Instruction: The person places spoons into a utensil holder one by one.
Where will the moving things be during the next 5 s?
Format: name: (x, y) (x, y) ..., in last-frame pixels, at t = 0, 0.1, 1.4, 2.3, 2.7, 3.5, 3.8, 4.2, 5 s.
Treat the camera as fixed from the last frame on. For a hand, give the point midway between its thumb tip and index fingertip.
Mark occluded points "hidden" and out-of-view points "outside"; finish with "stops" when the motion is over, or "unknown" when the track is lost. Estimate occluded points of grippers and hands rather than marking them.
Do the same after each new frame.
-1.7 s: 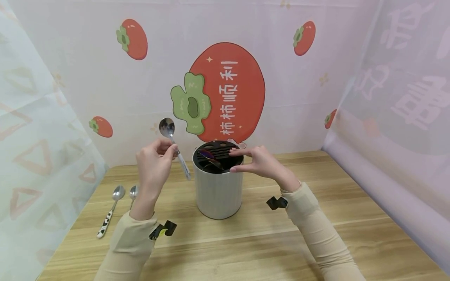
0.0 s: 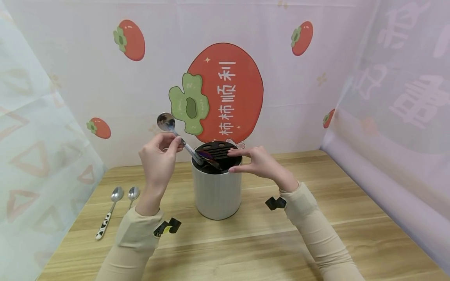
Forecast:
spoon with white patterned handle: (183, 141) (183, 141) (191, 147) (199, 149) (221, 156) stops
left hand: (179, 138) (179, 137) (188, 143) (196, 153) (187, 155) (174, 167) (170, 171) (166, 175) (154, 188)

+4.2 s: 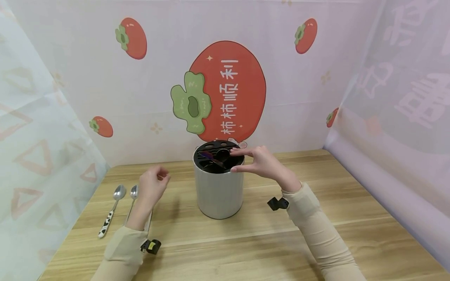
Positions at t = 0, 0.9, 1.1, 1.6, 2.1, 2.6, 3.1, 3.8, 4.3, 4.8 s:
left hand: (168, 174) (156, 187) (155, 190) (151, 200) (151, 204) stops

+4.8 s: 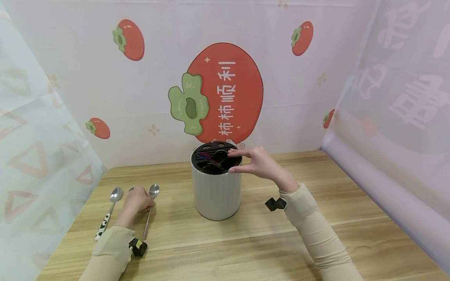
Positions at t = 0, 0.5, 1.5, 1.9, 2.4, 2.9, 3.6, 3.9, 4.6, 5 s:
long silver spoon: (149, 212) (151, 211) (152, 205) (154, 202) (158, 196) (161, 189) (162, 182) (162, 180) (164, 179) (164, 176)
left hand: (150, 208) (152, 207) (152, 200) (155, 196) (159, 189) (161, 182) (161, 174) (161, 173) (163, 172) (164, 169)

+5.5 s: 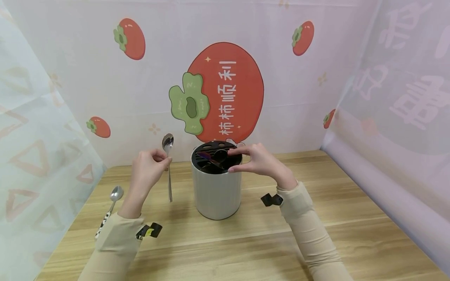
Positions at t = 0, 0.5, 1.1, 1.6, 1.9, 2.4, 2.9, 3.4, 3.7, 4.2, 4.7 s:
long silver spoon: (169, 167) (173, 161) (177, 153) (176, 145) (176, 141) (179, 137) (182, 134) (187, 137) (190, 140) (191, 143) (193, 147)
left hand: (167, 160) (172, 154) (175, 146) (174, 138) (174, 135) (176, 129) (178, 127) (184, 132) (186, 135) (189, 139) (192, 146)

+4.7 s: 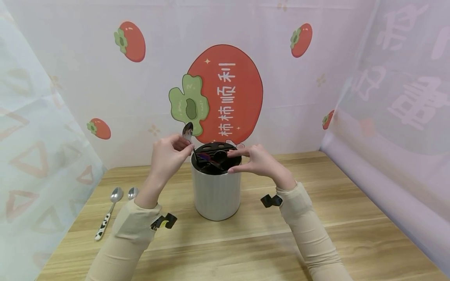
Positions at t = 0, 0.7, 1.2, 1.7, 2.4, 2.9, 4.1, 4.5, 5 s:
long silver spoon: (193, 148) (221, 158) stops
left hand: (191, 147) (188, 150) (177, 154) (165, 163) (147, 175) (136, 182) (127, 200) (125, 205) (126, 206)

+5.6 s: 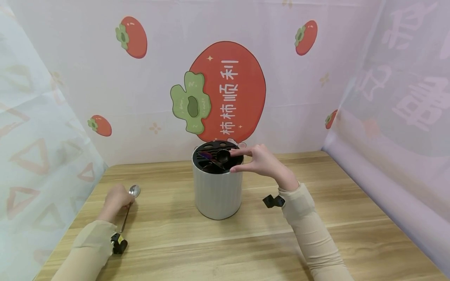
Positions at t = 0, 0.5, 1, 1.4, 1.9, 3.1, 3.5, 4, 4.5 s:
slim silver spoon: (129, 208) (132, 206) (130, 207) (129, 208) (131, 205) (139, 196) (145, 192) (152, 186) (161, 179)

